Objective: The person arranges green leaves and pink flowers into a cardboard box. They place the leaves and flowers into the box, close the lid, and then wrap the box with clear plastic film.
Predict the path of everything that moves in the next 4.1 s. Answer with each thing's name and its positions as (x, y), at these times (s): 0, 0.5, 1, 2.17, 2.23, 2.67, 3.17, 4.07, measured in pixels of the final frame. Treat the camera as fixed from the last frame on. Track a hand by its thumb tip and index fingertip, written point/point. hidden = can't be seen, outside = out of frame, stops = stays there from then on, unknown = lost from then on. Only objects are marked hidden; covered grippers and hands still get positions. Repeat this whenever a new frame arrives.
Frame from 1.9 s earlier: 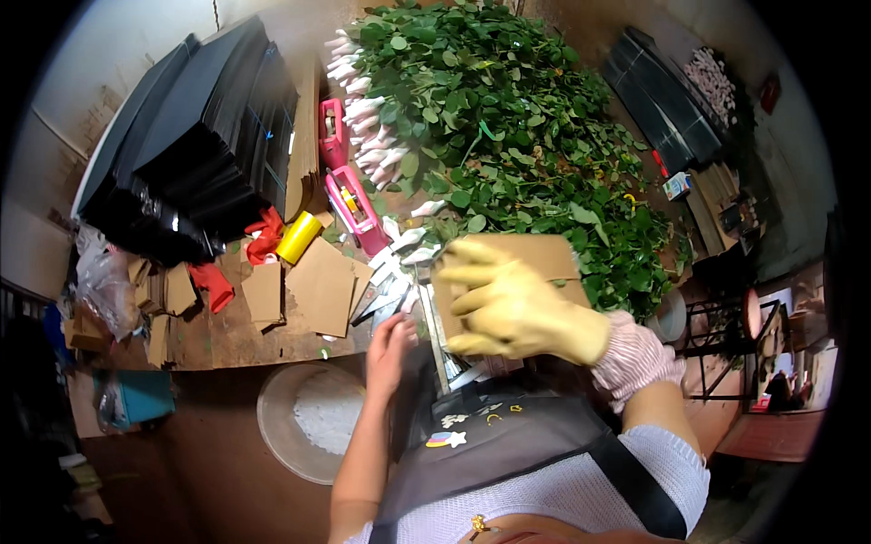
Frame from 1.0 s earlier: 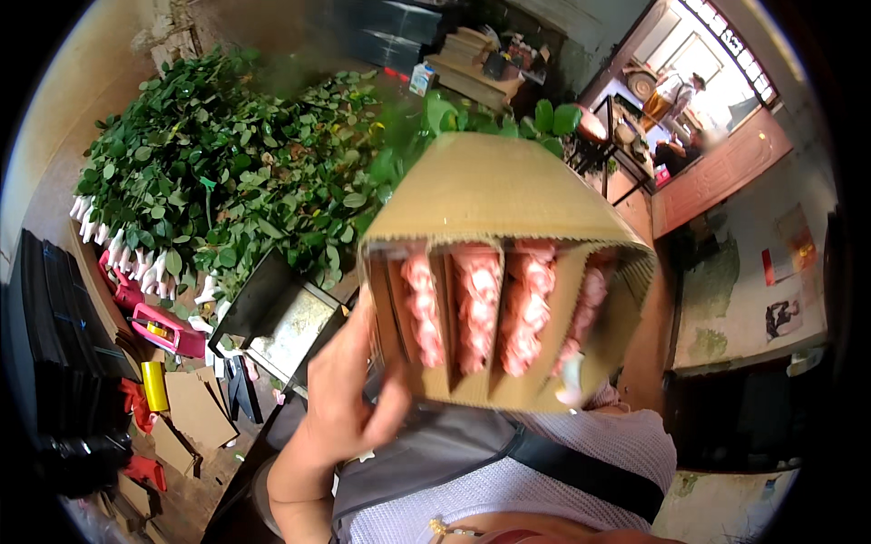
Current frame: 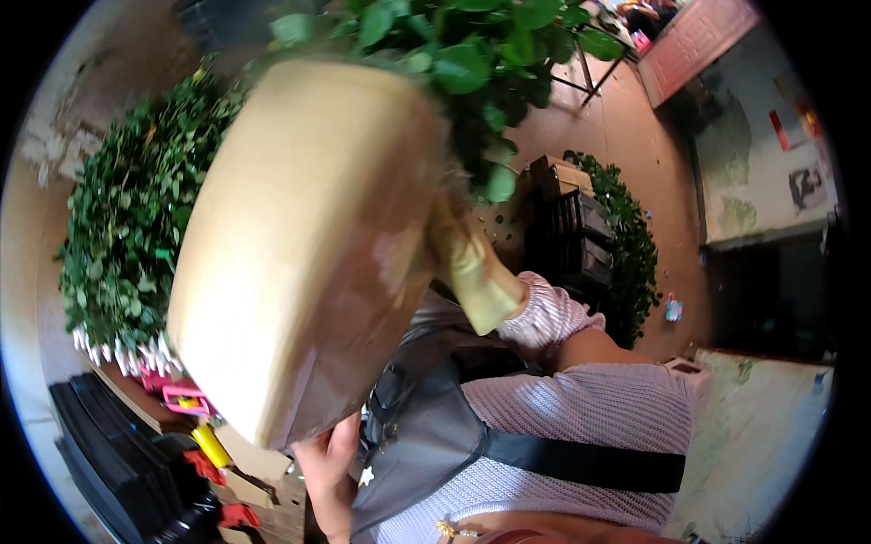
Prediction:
cardboard-wrapped rose bouquet: (347, 204) (475, 84) (661, 228) hidden hidden hidden hidden hidden
long corrugated cardboard sheet: hidden hidden hidden hidden hidden (408, 161) (414, 164) (312, 171)
left hand: (352, 401)/(347, 389) (235, 395)/(226, 380) (161, 384)/(157, 375) (227, 448)/(223, 435) (249, 458)/(248, 447) (273, 439)/(258, 433) (253, 417)/(242, 412) (277, 282)/(269, 281)
right hand: (429, 214)/(426, 171) (492, 90)/(479, 102) (668, 234)/(660, 234) (445, 254)/(442, 247) (424, 246)/(422, 241) (392, 223)/(404, 200) (426, 196)/(432, 199) (360, 288)/(328, 229)

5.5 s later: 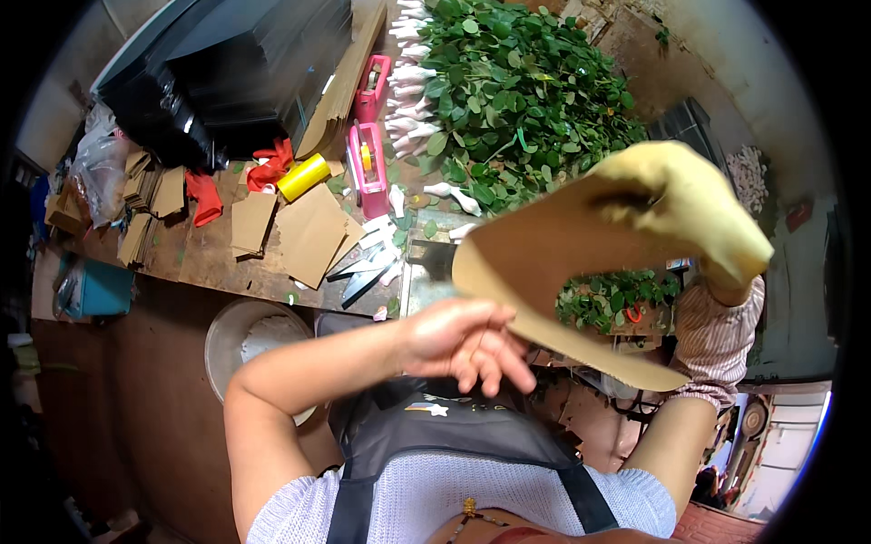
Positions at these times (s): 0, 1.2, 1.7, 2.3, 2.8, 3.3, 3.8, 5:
long corrugated cardboard sheet: (517, 265) (467, 318) (471, 310) (475, 283) (470, 286) (470, 301) stops
small flat cardboard piece: (312, 234) (312, 234) (312, 234) (325, 228) (326, 243) (449, 313) (433, 315) (417, 316)
left hand: (505, 301)/(517, 355) (457, 337)/(467, 291) (461, 331)/(470, 283) (470, 306)/(476, 276) (473, 314)/(489, 284) (430, 329)/(435, 305) (425, 317)/(432, 306) (415, 335)/(429, 310)
right hand: (623, 212)/(601, 180) (463, 263)/(458, 247) (475, 273)/(479, 242) (342, 254)/(330, 238) (345, 242)/(344, 242) (457, 313)/(459, 319) (464, 312)/(476, 318) (548, 214)/(554, 193)

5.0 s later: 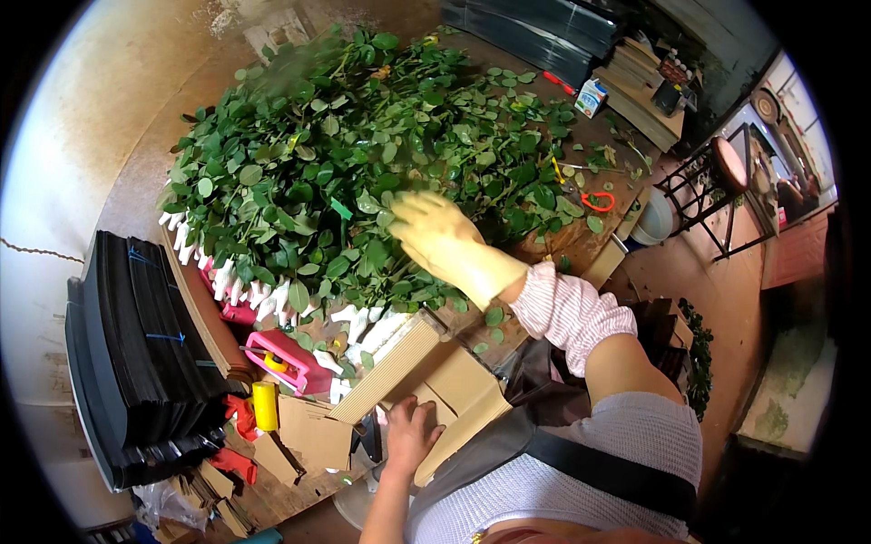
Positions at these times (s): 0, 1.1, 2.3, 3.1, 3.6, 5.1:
bunch of leafy roses: (374, 238) (362, 228) (297, 187) (365, 291) hidden hidden
pink rose with leafy stem: hidden hidden hidden (387, 277) (386, 285) (497, 357)
right hand: (418, 249)/(402, 227) (415, 202)/(396, 192) (329, 203)/(325, 194) (400, 261)/(390, 254) (416, 219)/(395, 220) (406, 252)/(403, 246)

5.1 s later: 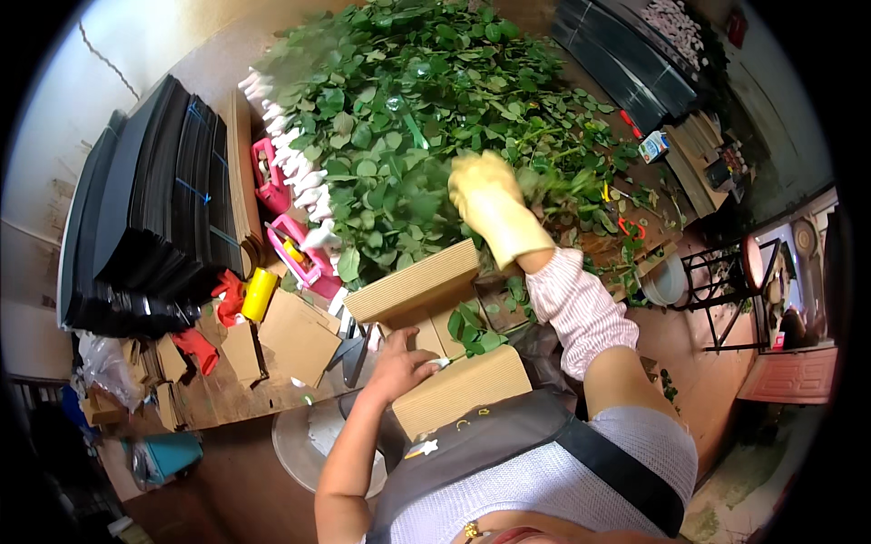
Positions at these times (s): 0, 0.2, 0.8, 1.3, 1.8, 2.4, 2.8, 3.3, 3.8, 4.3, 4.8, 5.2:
pink rose with leafy stem: (501, 326) (504, 330) (501, 335) hidden hidden hidden hidden hidden hidden (462, 353) stops
pink rose with leafy stem: (442, 197) (457, 185) (490, 323) hidden hidden hidden hidden hidden hidden (466, 338) stops
pink rose with leafy stem: hidden hidden (481, 246) (475, 288) (488, 312) stops
pink rose with leafy stem: hidden hidden hidden hidden (493, 213) (478, 191) (497, 289) (484, 298) stops
pink rose with leafy stem: hidden hidden hidden hidden hidden hidden hidden (481, 181) (508, 272) (470, 302) (452, 300) (447, 297)
left hand: (434, 369)/(434, 356) (435, 372)/(433, 357) (429, 367)/(429, 345) (422, 360)/(412, 332) (424, 357)/(413, 325) (420, 343)/(414, 329) (419, 345)/(397, 319) (418, 345)/(406, 324) (418, 341)/(398, 317) (432, 335)/(405, 312) (436, 335)/(407, 310) (414, 318)/(413, 321)
right hand: (462, 194)/(460, 188) (521, 188)/(508, 177) (497, 245)/(501, 239) (545, 251)/(534, 240) (523, 233)/(518, 225) (590, 190)/(561, 158) (556, 276)/(539, 273) (497, 196)/(488, 184) (565, 250)/(557, 247) (491, 302)/(493, 292) (440, 315)/(449, 299) (440, 308)/(443, 294)

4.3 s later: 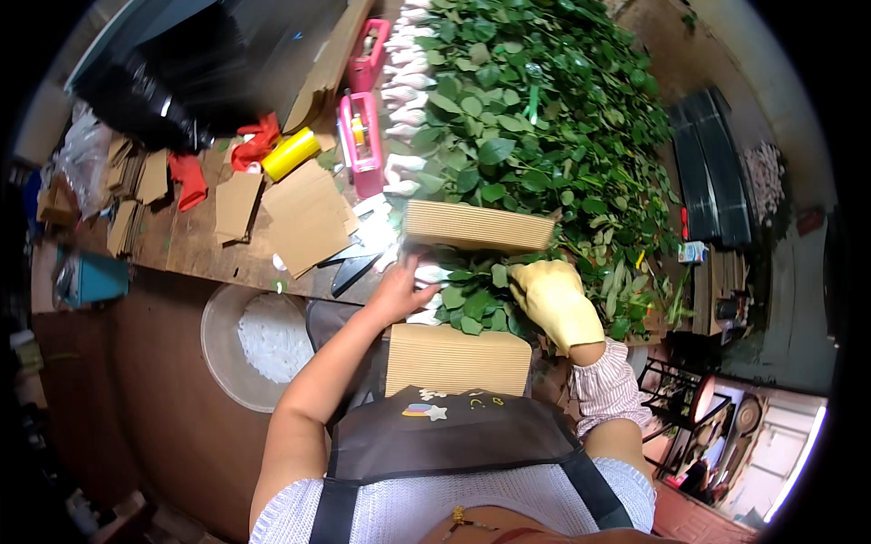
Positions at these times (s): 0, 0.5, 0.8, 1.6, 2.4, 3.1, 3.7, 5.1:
pink rose with leafy stem: (479, 318) (479, 318) (479, 318) (479, 318) (479, 318) (479, 318) (462, 327) (462, 322)
pink rose with leafy stem: (483, 294) (483, 294) (483, 294) (483, 294) (472, 303) (463, 298) stops
pink rose with leafy stem: (504, 276) (484, 265) (481, 259) (470, 262) stops
white foam bud sleeves: (427, 292) (427, 292) (424, 290) (420, 280) (414, 289) (369, 297) (381, 331) hidden
left hand: (436, 287)/(422, 250) (441, 288)/(426, 250) (433, 261)/(427, 263) (419, 267)/(418, 275) (409, 280)/(407, 293) (376, 285)/(372, 299) (407, 311)/(397, 321) (422, 327)/(407, 265)
right hand: (520, 288)/(524, 280) (458, 272)/(470, 263) (458, 266)/(466, 256) (458, 278)/(469, 268) (453, 292)/(462, 275) (457, 306)/(459, 273) (483, 350)/(465, 330) (463, 326)/(465, 316)

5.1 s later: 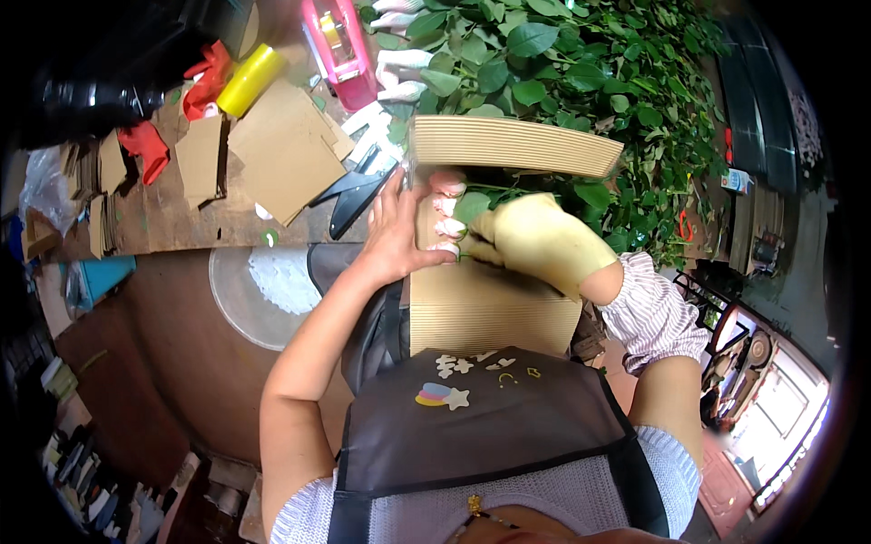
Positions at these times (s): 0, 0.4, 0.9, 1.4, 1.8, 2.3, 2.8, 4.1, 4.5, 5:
long corrugated cardboard sheet: (497, 231) (497, 231) (497, 231) (497, 231) (497, 231) (497, 231) (497, 231) (526, 173) (490, 184) (490, 183)
left hand: (447, 259)/(423, 184) (450, 257)/(431, 182) (449, 244)/(434, 193) (455, 222)/(438, 195) (454, 214)/(432, 179) (448, 205)/(435, 183) (445, 200)/(429, 176) (410, 223)/(370, 201) (419, 232)/(402, 250) (472, 239)/(490, 190)
right hand: (497, 258)/(498, 244) (503, 266)/(473, 231) (515, 269)/(477, 211) (475, 201)/(477, 187) (472, 202)/(478, 201) (481, 205)/(460, 182) (474, 212)/(463, 187) (577, 202)/(575, 209) (525, 257)/(522, 236) (492, 263)/(480, 252)

